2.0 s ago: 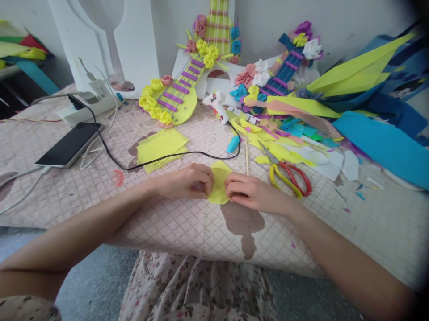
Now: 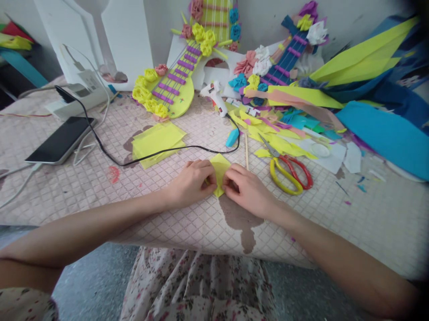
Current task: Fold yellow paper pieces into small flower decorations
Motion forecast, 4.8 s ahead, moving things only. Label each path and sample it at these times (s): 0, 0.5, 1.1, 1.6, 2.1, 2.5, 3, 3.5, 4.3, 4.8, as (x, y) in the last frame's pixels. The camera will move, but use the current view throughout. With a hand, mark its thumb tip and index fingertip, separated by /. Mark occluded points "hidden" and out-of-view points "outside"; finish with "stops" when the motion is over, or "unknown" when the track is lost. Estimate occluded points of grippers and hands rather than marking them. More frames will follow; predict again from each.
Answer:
left hand: (212, 185)/(212, 185) (213, 184)/(214, 185) (212, 184)/(211, 185) (212, 184)/(212, 184) (213, 186)/(213, 186) (218, 201)/(214, 186) (215, 187)/(214, 185) stops
right hand: (226, 186)/(229, 189) (226, 186)/(225, 188) (226, 186)/(226, 188) (226, 185)/(225, 188) (224, 187)/(224, 188) (223, 195)/(224, 188) (225, 188)/(224, 188) (227, 186)/(226, 187) stops

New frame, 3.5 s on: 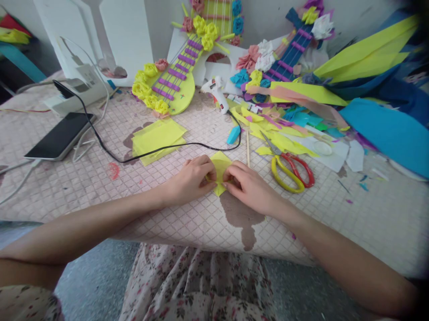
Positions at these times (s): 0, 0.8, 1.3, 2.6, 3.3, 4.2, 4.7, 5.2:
left hand: (214, 183)/(213, 182) (211, 182)/(211, 183) (214, 182)/(215, 183) (212, 182)/(211, 182) (214, 184)/(213, 183) (216, 203)/(215, 184) (205, 178)/(208, 177) (219, 185)/(212, 179)
right hand: (227, 183)/(226, 185) (227, 183)/(227, 186) (227, 182)/(227, 185) (226, 183)/(227, 185) (227, 184)/(225, 183) (220, 195)/(223, 186) (220, 188)/(222, 181) (223, 186)/(226, 179)

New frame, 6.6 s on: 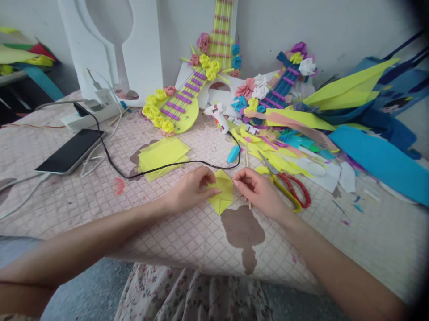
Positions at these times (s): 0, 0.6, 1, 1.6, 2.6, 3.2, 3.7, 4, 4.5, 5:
folded yellow paper piece: (221, 192) (220, 190) (221, 191) (221, 190) (221, 191) (221, 190) (220, 189) (218, 192) (220, 191) (224, 178)
left hand: (220, 192)/(213, 186) (216, 200)/(214, 201) (217, 207)/(215, 203) (217, 207)/(215, 202) (215, 204)/(214, 202) (221, 208)/(213, 201) (221, 207)/(214, 200) (208, 192)/(204, 184) (213, 180)/(210, 179) (227, 194)/(224, 180)
right hand: (235, 183)/(235, 183) (228, 202)/(229, 201) (228, 201)/(228, 203) (228, 202)/(227, 202) (222, 218)/(227, 205) (226, 202)/(226, 200) (225, 199)/(228, 195) (225, 199)/(229, 195) (235, 179)/(232, 178) (239, 172)/(242, 175)

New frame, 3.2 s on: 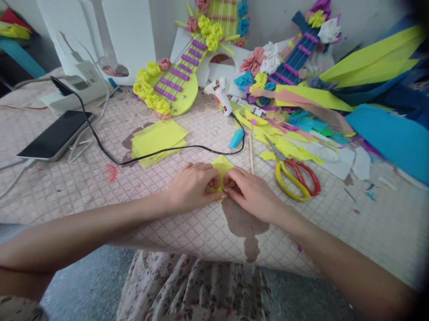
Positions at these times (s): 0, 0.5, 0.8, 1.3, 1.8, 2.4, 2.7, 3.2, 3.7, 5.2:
folded yellow paper piece: (222, 177) (222, 176) (219, 178) (221, 178) (226, 163) (218, 172) (220, 172) (219, 171) (214, 178) (218, 177)
left hand: (223, 195)/(214, 188) (222, 194)/(214, 187) (208, 179)/(204, 171) (213, 166)/(210, 165) (229, 180)/(226, 166) (213, 172)/(215, 159) (212, 170)/(215, 156) (210, 167)/(212, 158) (208, 165)/(205, 156) (201, 184)/(201, 187)
right hand: (228, 189)/(228, 187) (227, 186)/(230, 182) (227, 186)/(232, 182) (238, 164)/(235, 164) (243, 156)/(247, 160) (260, 163)/(253, 152) (253, 158)/(252, 155) (231, 187)/(234, 177) (234, 182)/(234, 184) (235, 189)/(237, 190)

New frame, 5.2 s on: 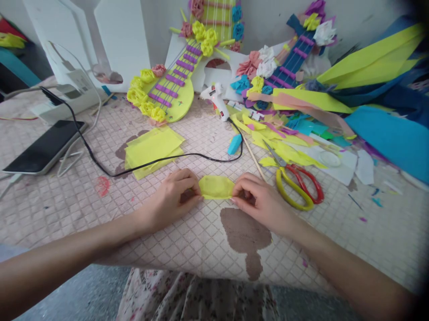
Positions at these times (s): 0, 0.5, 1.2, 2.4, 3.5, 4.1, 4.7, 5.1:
folded yellow paper piece: (216, 187) (216, 187) (216, 186) (216, 187) (216, 188) (217, 189) (217, 183) (216, 177)
left hand: (198, 195)/(198, 199) (197, 193)/(198, 197) (198, 191)/(198, 195) (197, 192)/(206, 193) (203, 188)/(201, 183) (214, 176)/(212, 171) (219, 180)/(212, 177) (225, 165)/(218, 170)
right hand: (235, 199)/(237, 201) (236, 197)/(237, 202) (236, 197)/(237, 202) (236, 196)/(231, 199) (233, 194)/(235, 191) (240, 183)/(239, 180) (236, 182)/(238, 184) (236, 176)/(232, 172)

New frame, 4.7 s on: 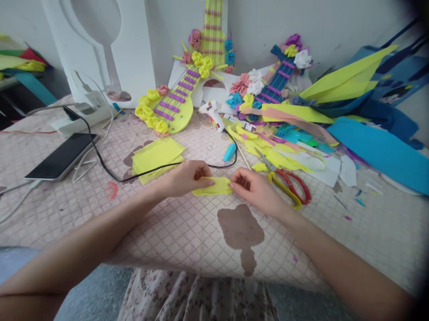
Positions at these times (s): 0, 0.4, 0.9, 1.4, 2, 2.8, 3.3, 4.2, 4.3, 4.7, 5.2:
folded yellow paper piece: (214, 185) (212, 180) (223, 199) (221, 192) (217, 178) (216, 185) stops
left hand: (215, 183)/(210, 181) (220, 169)/(215, 174) (226, 179)/(220, 181) (218, 174)/(213, 175) (208, 167)/(205, 169) (199, 188)/(201, 192) (197, 187)/(200, 190) stops
right hand: (231, 185)/(233, 187) (229, 178)/(227, 176) (225, 182)/(226, 185) (226, 191)/(228, 192) (233, 187)/(232, 182) (234, 193)/(232, 194) stops

